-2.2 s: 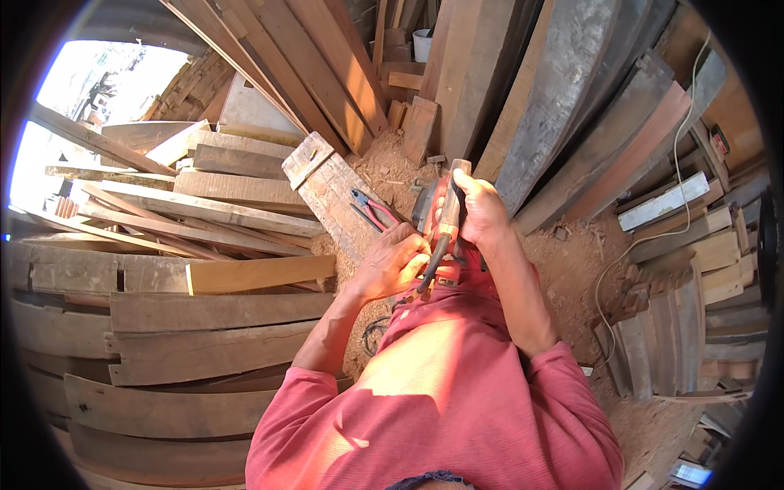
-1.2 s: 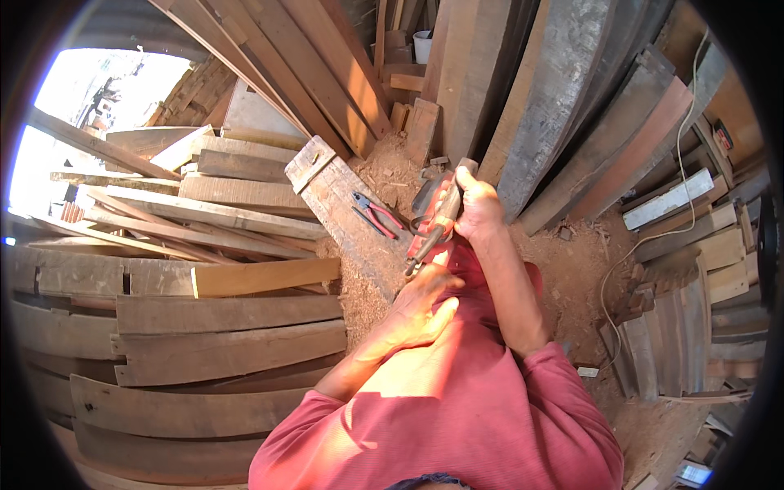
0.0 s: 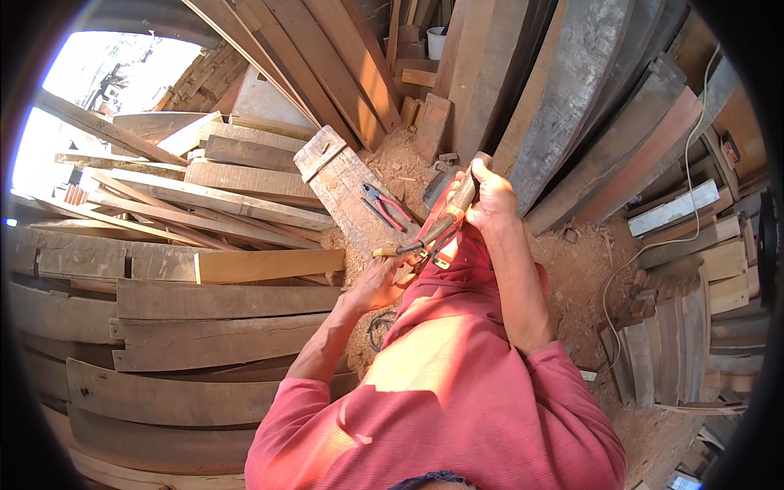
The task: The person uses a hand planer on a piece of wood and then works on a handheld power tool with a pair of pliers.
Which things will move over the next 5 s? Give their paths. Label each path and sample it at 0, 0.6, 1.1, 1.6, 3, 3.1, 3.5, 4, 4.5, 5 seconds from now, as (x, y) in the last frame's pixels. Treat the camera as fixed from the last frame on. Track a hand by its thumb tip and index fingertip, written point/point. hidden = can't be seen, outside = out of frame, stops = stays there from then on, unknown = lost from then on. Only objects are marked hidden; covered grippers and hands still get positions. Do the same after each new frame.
red electric hand planer with cord: (451, 218) (447, 214) (452, 215) (456, 214) (460, 220) (458, 220) (457, 221) (457, 223) (467, 220) (469, 220)
left hand: (414, 277)/(411, 266) (408, 268)/(401, 261) (418, 266)/(408, 264) (417, 264)/(411, 264) (420, 267)/(415, 258) (420, 268)/(416, 259) (417, 266)/(412, 263) (419, 268)/(416, 265) (420, 262)/(418, 260) (423, 259)/(418, 252)
right hand: (475, 157)/(467, 165) (481, 151)/(471, 157) (489, 152)/(480, 159) (496, 154)/(485, 161) (498, 167)/(490, 173) (495, 168)/(488, 173) (492, 170)/(488, 175) (493, 172)/(483, 179) (506, 174)/(502, 174) (513, 176)/(504, 178)

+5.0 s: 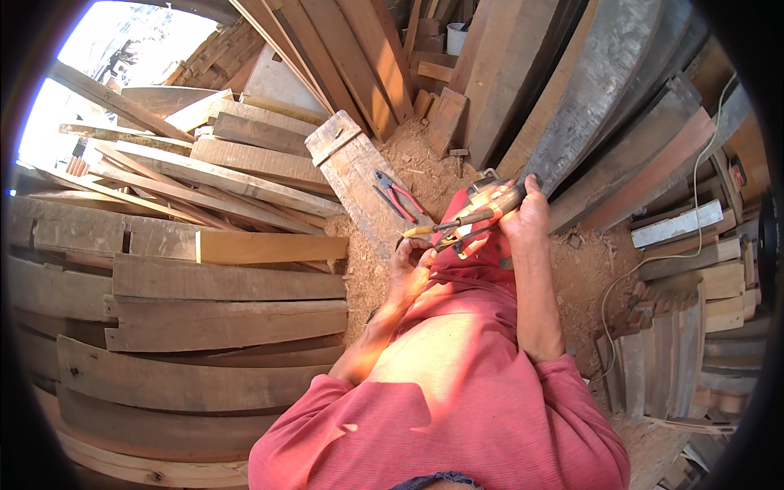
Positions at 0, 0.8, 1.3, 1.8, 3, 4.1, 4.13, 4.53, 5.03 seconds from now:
red electric hand planer with cord: (481, 217) (467, 206) (472, 190) (480, 184) (482, 174) (483, 167) (483, 168) (478, 161) (458, 166)
left hand: (433, 252)/(428, 246) (414, 258)/(400, 234) (423, 229)/(406, 217) (433, 206)/(418, 191) (427, 180)/(416, 173) (435, 190)/(425, 168) (435, 190)/(425, 169) (452, 193)/(445, 172) (453, 176)/(441, 156)
right hand: (527, 176)/(518, 178) (526, 147)/(512, 147) (534, 148)/(518, 142) (539, 145)/(525, 138) (543, 143)/(525, 132) (544, 163)/(532, 154) (531, 167)/(521, 153) (458, 187)/(446, 163) (454, 176)/(442, 154)

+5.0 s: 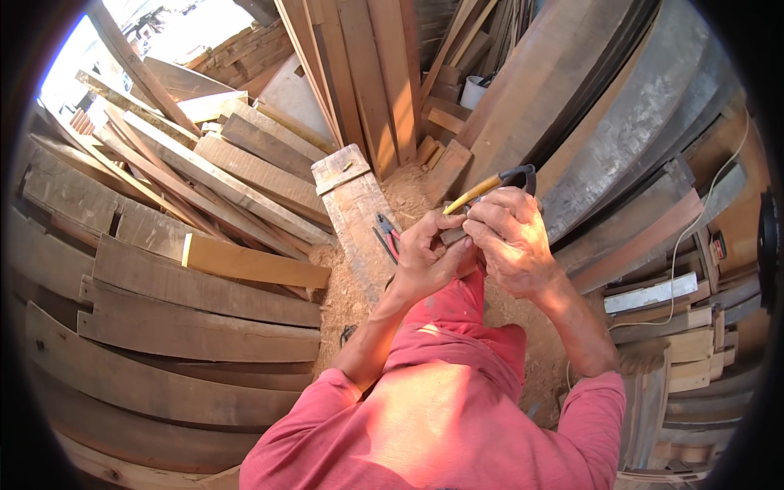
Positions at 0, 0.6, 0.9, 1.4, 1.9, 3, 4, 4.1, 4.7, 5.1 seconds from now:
red electric hand planer with cord: (478, 235) (490, 224) (488, 220) (491, 225) (498, 227) (509, 245) (505, 323) (506, 322) (493, 297) (452, 311)
left hand: (468, 242)/(461, 221) (470, 238)/(461, 228) (470, 238)/(463, 228) (469, 248)/(471, 237) (470, 251)/(471, 241) (468, 260)/(455, 247) (478, 392)/(473, 386) (478, 401)/(478, 390) (441, 269)/(436, 267) (422, 265)/(413, 268)
right hand: (475, 246)/(470, 225) (485, 242)/(482, 226) (486, 233)/(482, 219) (482, 237)/(481, 225) (481, 232)/(483, 228) (571, 232)/(560, 214) (575, 305)/(554, 292) (564, 312)/(559, 295) (495, 328)/(515, 277) (456, 350)/(464, 301)

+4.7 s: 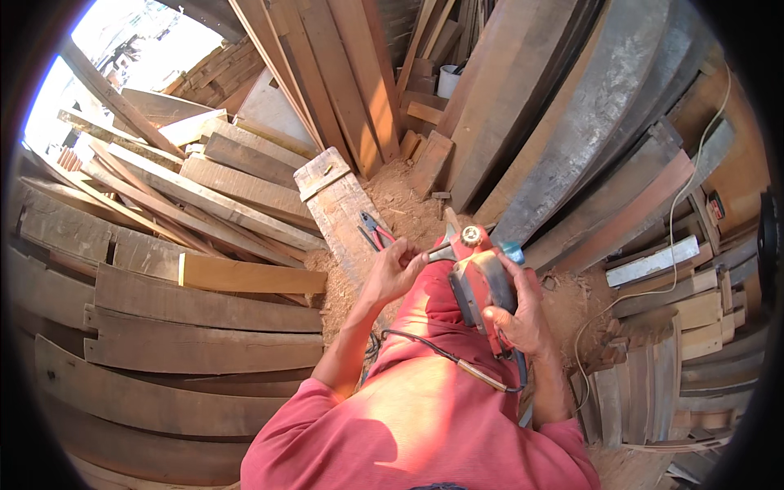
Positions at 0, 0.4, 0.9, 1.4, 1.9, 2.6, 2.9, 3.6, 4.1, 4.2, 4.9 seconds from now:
red electric hand planer with cord: (480, 282) (441, 300) (462, 251) (438, 242) (452, 264) (442, 299) (432, 301) (437, 297) (438, 290) stops
left hand: (425, 259)/(420, 258) (408, 257)/(401, 262) (397, 246)/(389, 233) (442, 275)/(429, 248) (430, 241)/(447, 239) (404, 313)/(423, 276) (392, 313)/(414, 282) (391, 301)/(406, 281) (404, 286)/(419, 263) (403, 285)/(420, 262) (403, 285)/(426, 257)
right hand: (483, 313)/(500, 259) (447, 339)/(450, 289) (455, 275)/(471, 234) (447, 259)/(452, 231) (431, 284)/(455, 251) (516, 282)/(512, 278) (492, 287)/(489, 281) (515, 288)/(507, 288) (520, 435)/(520, 441) (512, 442)/(510, 449) (513, 444)/(508, 451)

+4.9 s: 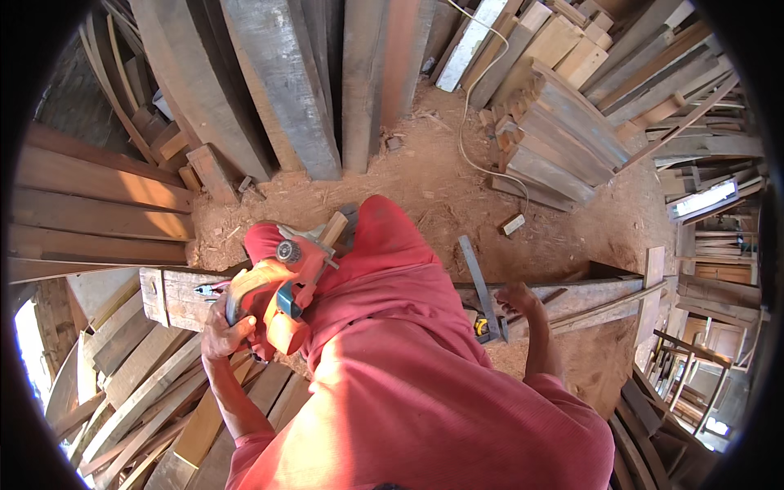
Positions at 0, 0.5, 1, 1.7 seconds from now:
red electric hand planer with cord: (279, 290) (291, 316) (292, 312) (278, 314)
red-handled pliers: (211, 290) (211, 290) (211, 290) (186, 257)
left hand: (252, 322)/(245, 280) (303, 349)/(293, 303) (305, 347)/(300, 322) (276, 335)/(262, 309)
right hand: (498, 296)/(502, 304) (296, 188)/(301, 182) (257, 271)/(241, 256) (211, 230)/(222, 227)

